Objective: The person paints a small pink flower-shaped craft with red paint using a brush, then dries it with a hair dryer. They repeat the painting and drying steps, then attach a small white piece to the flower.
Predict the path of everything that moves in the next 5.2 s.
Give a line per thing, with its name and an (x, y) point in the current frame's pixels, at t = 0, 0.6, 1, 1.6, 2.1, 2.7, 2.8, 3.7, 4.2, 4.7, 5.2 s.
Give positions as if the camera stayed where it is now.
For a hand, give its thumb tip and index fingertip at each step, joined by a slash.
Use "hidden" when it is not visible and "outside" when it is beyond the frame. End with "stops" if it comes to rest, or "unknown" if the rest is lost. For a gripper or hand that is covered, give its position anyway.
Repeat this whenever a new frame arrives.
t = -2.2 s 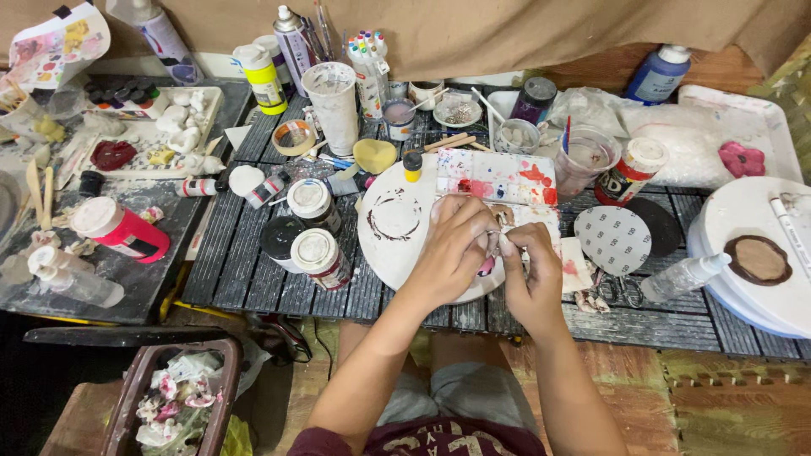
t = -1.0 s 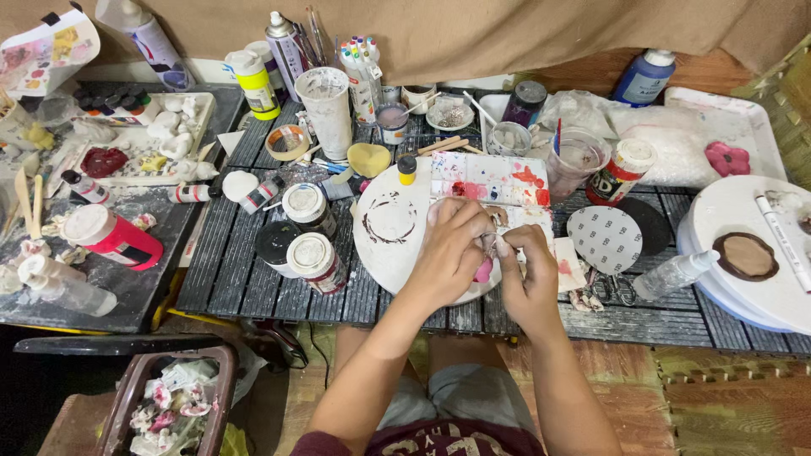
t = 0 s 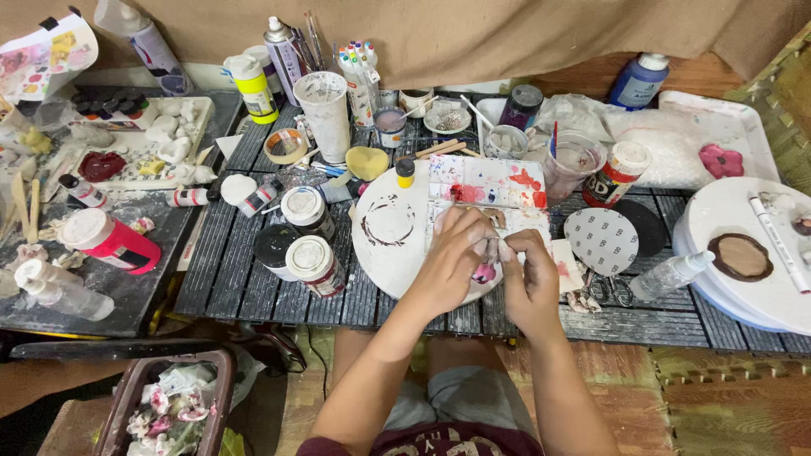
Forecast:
small pink flower craft: (483, 272) (500, 271) (505, 274) (508, 273) (511, 272) (505, 273) (499, 275) (502, 276) (497, 277) stops
small white piece with metal ring: (490, 244) (509, 249) (517, 247) (523, 250) (525, 251) (517, 251) (512, 253) stops
left hand: (475, 255)/(490, 244) (493, 257)/(510, 242) (507, 252)/(518, 243) (514, 249)/(512, 240) (516, 248)/(514, 240) (501, 255)/(501, 244) (504, 250)/(499, 243) (503, 259)/(509, 247) stops
right hand: (503, 251)/(503, 251) (519, 252)/(518, 253) (530, 251)/(527, 253) (534, 251)/(531, 255) (538, 251)/(531, 258) (531, 255)/(530, 258) (524, 255)/(523, 260) (525, 247)/(521, 248) (516, 248)/(514, 251) stops

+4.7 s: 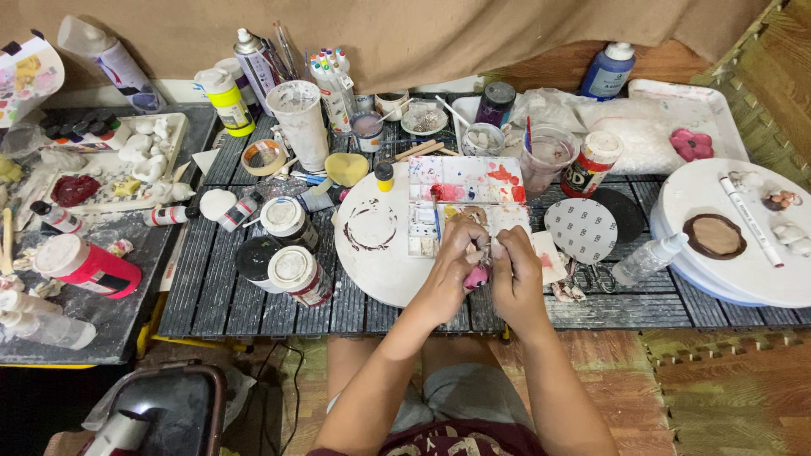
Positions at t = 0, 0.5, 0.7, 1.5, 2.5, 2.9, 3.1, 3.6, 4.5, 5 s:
small pink flower craft: (476, 276) (477, 279) (478, 279) (477, 281) (474, 277) (476, 267) (470, 250) (460, 261) (444, 277) (445, 285)
small white piece with metal ring: (484, 251) (486, 252) (486, 252) (485, 254) (485, 240) (475, 230) (480, 225) (465, 224) (463, 240) (462, 250)
left hand: (474, 258)/(483, 241) (476, 257)/(484, 246) (473, 261)/(485, 248) (476, 261)/(485, 250) (480, 246)/(474, 242) (465, 235)/(467, 220) (473, 249)/(470, 211) (464, 242)/(461, 216) (448, 251)/(456, 241) (452, 251)/(460, 245)
right hand: (495, 245)/(493, 246) (500, 246)/(494, 242) (501, 248)/(494, 239) (501, 249)/(492, 240) (494, 243)/(490, 249) (488, 237)/(493, 238) (486, 222)/(490, 223) (465, 217)/(476, 225) (471, 239)/(462, 230) (468, 250)/(456, 228)

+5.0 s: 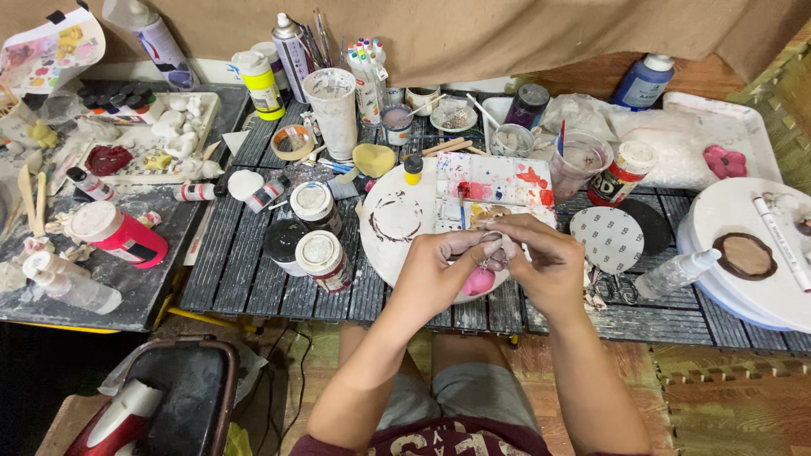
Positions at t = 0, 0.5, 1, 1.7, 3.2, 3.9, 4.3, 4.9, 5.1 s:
small pink flower craft: (478, 281) (482, 276) (484, 284) (479, 275) (474, 263) (476, 262) hidden hidden hidden
small white piece with metal ring: (498, 247) (498, 244) (498, 252) (500, 237) (490, 230) stops
left hand: (488, 248)/(496, 242) (487, 249)/(495, 238) (492, 252)/(500, 246) (481, 240)/(494, 234) (475, 239)/(485, 224) (471, 240)/(485, 222) (472, 243)/(481, 219) stops
right hand: (503, 248)/(494, 225) (506, 236)/(498, 224) (502, 241)/(489, 225) (525, 236)/(518, 205) (501, 239)/(499, 243) (500, 237)/(498, 239) (499, 236)/(496, 228) stops

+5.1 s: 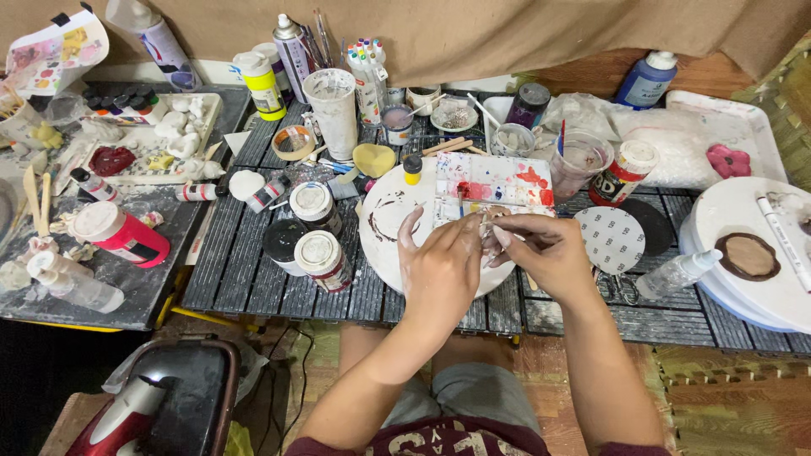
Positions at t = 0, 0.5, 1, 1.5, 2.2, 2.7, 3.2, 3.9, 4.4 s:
small pink flower craft: hidden hidden hidden (480, 259) (475, 260) (481, 259) (481, 259) (478, 268) (481, 277)
left hand: (473, 239)/(477, 220) (473, 239)/(476, 219) (473, 240)/(478, 231) (480, 230)/(485, 226) (475, 232)/(484, 229) (478, 235)/(484, 226) (477, 236)/(485, 224) (483, 237)/(496, 242) (477, 237)/(494, 239)
right hand: (503, 236)/(495, 223) (503, 233)/(494, 223) (503, 234)/(495, 225) (497, 249)/(496, 231) (499, 247)/(493, 228) (497, 251)/(496, 229) (497, 248)/(500, 227) (517, 224)/(519, 218) (498, 236)/(499, 225)

